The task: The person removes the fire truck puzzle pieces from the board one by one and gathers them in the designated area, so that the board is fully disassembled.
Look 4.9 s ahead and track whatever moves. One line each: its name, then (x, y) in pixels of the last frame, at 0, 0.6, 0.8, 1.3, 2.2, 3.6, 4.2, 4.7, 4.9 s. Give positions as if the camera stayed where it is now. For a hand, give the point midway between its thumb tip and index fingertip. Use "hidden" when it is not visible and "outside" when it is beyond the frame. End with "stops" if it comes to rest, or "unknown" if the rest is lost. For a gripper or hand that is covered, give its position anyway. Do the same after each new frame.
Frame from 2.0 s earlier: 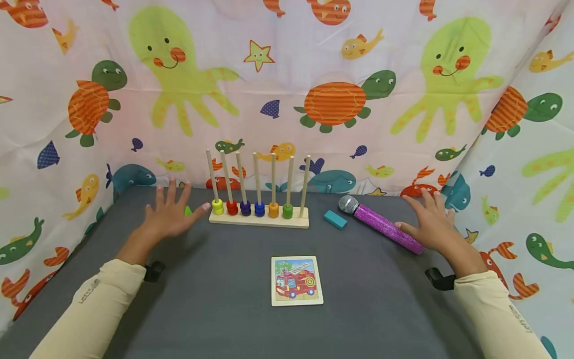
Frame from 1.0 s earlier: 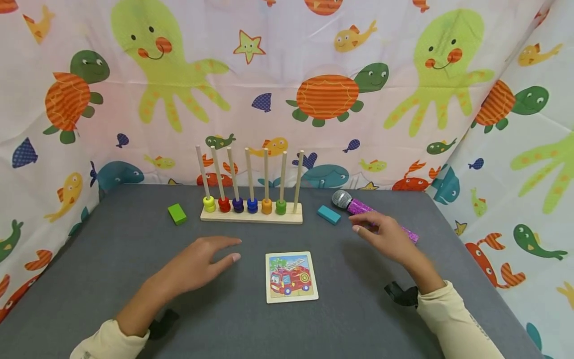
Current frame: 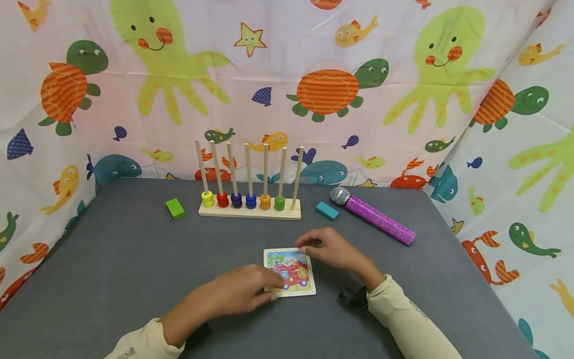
green tree corner puzzle piece: (273, 258) (273, 258) (273, 258) (273, 258) (273, 256) (294, 242) (315, 240) (325, 239) (326, 240)
right hand: (301, 245) (299, 248) (298, 249) (285, 245) (277, 250) (296, 234) (317, 233) (326, 233) (328, 232)

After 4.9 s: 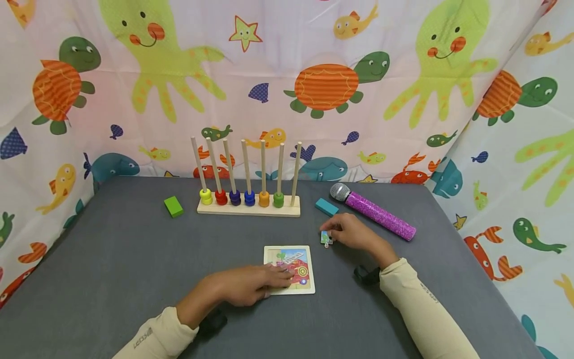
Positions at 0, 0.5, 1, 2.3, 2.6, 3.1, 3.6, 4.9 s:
right hand: (327, 230) (327, 231) (327, 229) (286, 245) (283, 249) (279, 253) (281, 251) (290, 252)

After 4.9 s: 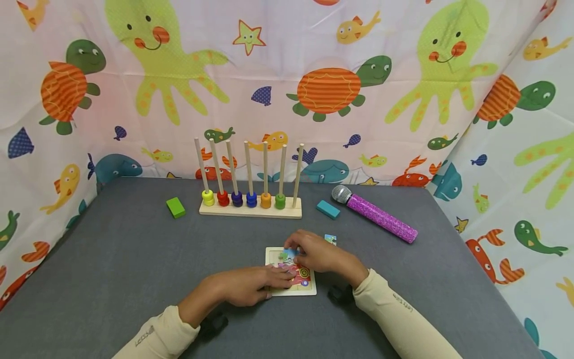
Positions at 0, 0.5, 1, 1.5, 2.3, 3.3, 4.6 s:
blue and green edge puzzle piece: (289, 254) (292, 254) (302, 243) (322, 237) (345, 237) (348, 242) hidden
right hand: (292, 253) (295, 253) (306, 238) (326, 232) (349, 235) (352, 240) (319, 247)

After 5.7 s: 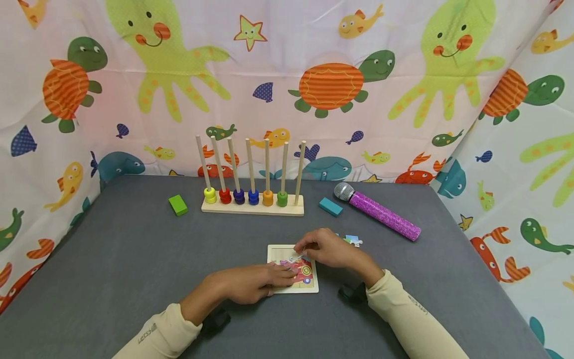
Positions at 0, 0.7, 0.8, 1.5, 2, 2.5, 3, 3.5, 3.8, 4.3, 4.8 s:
blue sky and ladder corner puzzle piece: (302, 254) (300, 256) (300, 255) (304, 251) (307, 257) (321, 250) (332, 251) (341, 246) (349, 244) (360, 241) (369, 241)
right hand: (302, 250) (300, 253) (301, 250) (303, 246) (306, 256) (315, 243) (329, 245) (340, 239) (347, 238) (359, 233) (368, 236)

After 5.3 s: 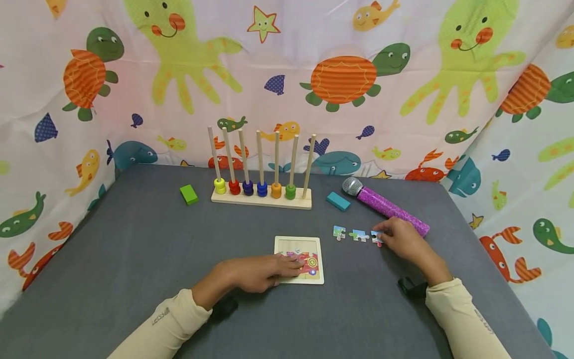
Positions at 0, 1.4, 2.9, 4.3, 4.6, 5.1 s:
fire truck windshield puzzle piece: hidden (283, 261) (286, 260) (307, 249) (321, 246) (339, 247)
left hand: (295, 276) (287, 255) (288, 257) (287, 258) (289, 255) (294, 257)
right hand: (377, 233) (331, 238) (292, 252) (309, 241) (323, 239) (341, 242)

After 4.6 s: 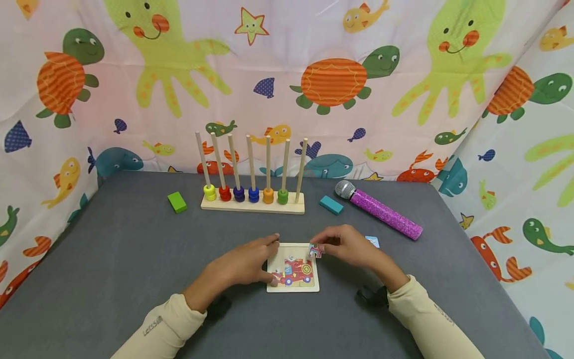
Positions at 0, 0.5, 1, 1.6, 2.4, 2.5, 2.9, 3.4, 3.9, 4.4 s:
fire truck windshield puzzle piece: (315, 251) (333, 252) (335, 253) (335, 254) (334, 253) (334, 253) (334, 253) hidden hidden hidden
right hand: (317, 244) (335, 246) (337, 247) (336, 247) (336, 243) (336, 239) (324, 248) (308, 254) (299, 256) (297, 258)

